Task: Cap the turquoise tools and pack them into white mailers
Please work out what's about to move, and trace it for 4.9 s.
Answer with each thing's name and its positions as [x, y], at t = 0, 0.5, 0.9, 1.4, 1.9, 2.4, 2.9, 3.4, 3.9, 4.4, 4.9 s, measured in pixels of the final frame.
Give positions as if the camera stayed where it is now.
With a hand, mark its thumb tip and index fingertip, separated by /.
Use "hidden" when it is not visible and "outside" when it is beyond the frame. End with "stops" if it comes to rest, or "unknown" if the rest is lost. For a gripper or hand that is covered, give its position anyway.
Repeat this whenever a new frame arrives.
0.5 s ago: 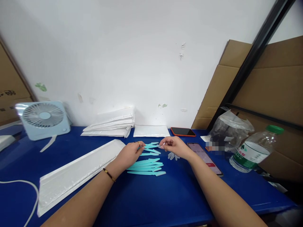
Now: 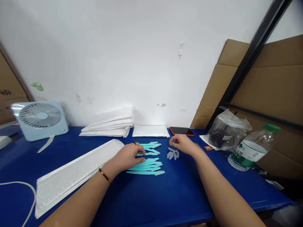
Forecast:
turquoise tool: hidden hidden hidden [149, 160] [150, 149] [151, 148] [149, 146] [150, 149] hidden hidden hidden
clear plastic cap: hidden hidden hidden hidden [163, 145] [159, 145] [159, 144] [157, 148] hidden hidden hidden
clear plastic cap: hidden hidden hidden hidden hidden hidden hidden hidden [180, 151] [171, 145] [161, 155]
left hand: [146, 159]/[145, 155] [142, 156]/[141, 160] [144, 153]/[143, 157] [143, 162]/[142, 160] [145, 150]/[143, 153] [147, 148]/[143, 151] [146, 148]/[142, 151] [148, 148]/[144, 151] [146, 159]/[146, 155] [142, 157]/[141, 159] [143, 156]/[143, 157]
right hand: [171, 145]/[169, 145] [165, 151]/[164, 151] [160, 154]/[159, 154] [171, 152]/[168, 151] [166, 147]/[167, 147] [163, 147]/[163, 149] [163, 147]/[164, 148] [158, 151]/[159, 152] [180, 153]/[178, 151] [173, 148]/[171, 147] [164, 155]/[161, 155]

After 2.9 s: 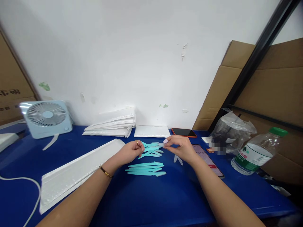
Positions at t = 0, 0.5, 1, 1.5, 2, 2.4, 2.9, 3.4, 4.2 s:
turquoise tool: hidden hidden hidden hidden hidden hidden [153, 164] [152, 152] [153, 149]
clear plastic cap: hidden hidden [182, 153] [172, 147] [162, 156] [157, 151] hidden hidden hidden
clear plastic cap: hidden hidden [175, 160] [175, 160] [175, 160] [174, 158] [173, 157] [168, 148] [162, 148]
left hand: [147, 148]/[143, 151] [149, 149]/[145, 152] [147, 159]/[147, 156] [143, 157]/[143, 159] [145, 156]/[144, 158] [146, 153]/[148, 152] [146, 163]/[146, 164] [142, 156]/[143, 159] [146, 148]/[144, 154]
right hand: [165, 147]/[165, 149] [160, 152]/[160, 153] [182, 154]/[180, 152] [174, 149]/[173, 148] [165, 156]/[162, 156] [162, 152]/[158, 152] [174, 159]/[173, 159] [170, 148]/[170, 148] [167, 150]/[166, 149]

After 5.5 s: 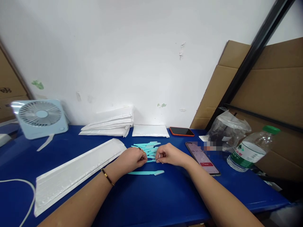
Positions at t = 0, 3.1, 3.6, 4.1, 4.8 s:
bunch of turquoise tools: hidden [158, 152] [160, 152] [168, 160] [191, 183]
left hand: [145, 160]/[145, 164] [164, 158]/[161, 156] [164, 159]/[161, 157] unknown

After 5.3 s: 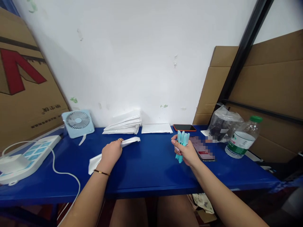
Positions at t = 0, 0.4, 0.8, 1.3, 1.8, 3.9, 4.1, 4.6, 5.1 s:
white bubble mailer: [114, 151] [150, 145] [150, 144] [161, 144] [153, 140] [143, 137] [145, 132] [143, 133] [151, 141]
bunch of turquoise tools: [182, 146] [179, 138] [195, 139] [191, 123] [160, 117] hidden hidden hidden hidden
turquoise tool: hidden hidden hidden hidden [146, 100] [130, 123] [161, 118] hidden hidden
left hand: [119, 147]/[122, 141] [154, 150]/[148, 126] [149, 150]/[147, 131] [157, 152]/[155, 136] [157, 144]/[147, 131] [153, 138]/[150, 126] [150, 138]/[147, 124] [150, 140]/[146, 125] [139, 141]/[141, 127]
right hand: [172, 142]/[172, 140] [169, 133]/[175, 137] [188, 129]/[187, 132] [189, 112]/[183, 120] [149, 116]/[149, 118] [137, 125]/[132, 125] [166, 116]/[166, 116] [163, 113]/[152, 113] [162, 156]/[159, 157]

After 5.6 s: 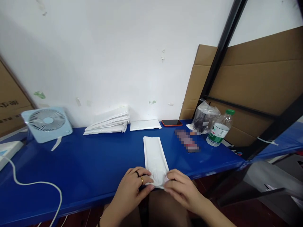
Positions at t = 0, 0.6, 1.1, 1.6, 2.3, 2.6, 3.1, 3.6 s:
white bubble mailer: [155, 161] [155, 157] [142, 121] [127, 114] [117, 109] stops
white bubble mailer: [145, 125] [145, 125] [145, 125] [145, 125] [149, 125] [153, 146] [129, 136] [131, 118]
left hand: [152, 186]/[155, 184] [151, 169]/[149, 174] [136, 160]/[134, 156] [136, 163]/[135, 160] [140, 154]/[140, 148] [144, 147]/[151, 140] [132, 130]/[135, 123] [147, 117]/[142, 111]
right hand: [170, 188]/[164, 189] [158, 185]/[159, 177] [155, 111]/[153, 113] unknown

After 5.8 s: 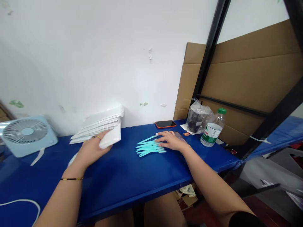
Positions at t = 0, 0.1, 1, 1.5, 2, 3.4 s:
white bubble mailer: [100, 145] [90, 158] [76, 170] stops
bunch of turquoise tools: [151, 147] [150, 146] [142, 160] stops
turquoise tool: hidden hidden [135, 152] [138, 144] [139, 144] hidden
clear plastic cap: hidden hidden [145, 147] [149, 140] [148, 139] hidden
left hand: [110, 144]/[108, 131] [111, 157]/[112, 141] [136, 149]/[135, 148] [134, 146]/[134, 144] [133, 149]/[132, 149] [135, 150]/[133, 150]
right hand: [159, 146]/[155, 141] [158, 151]/[153, 134] [147, 149]/[147, 147] [151, 144]/[151, 142] [151, 144]/[153, 143] [154, 149]/[154, 147]

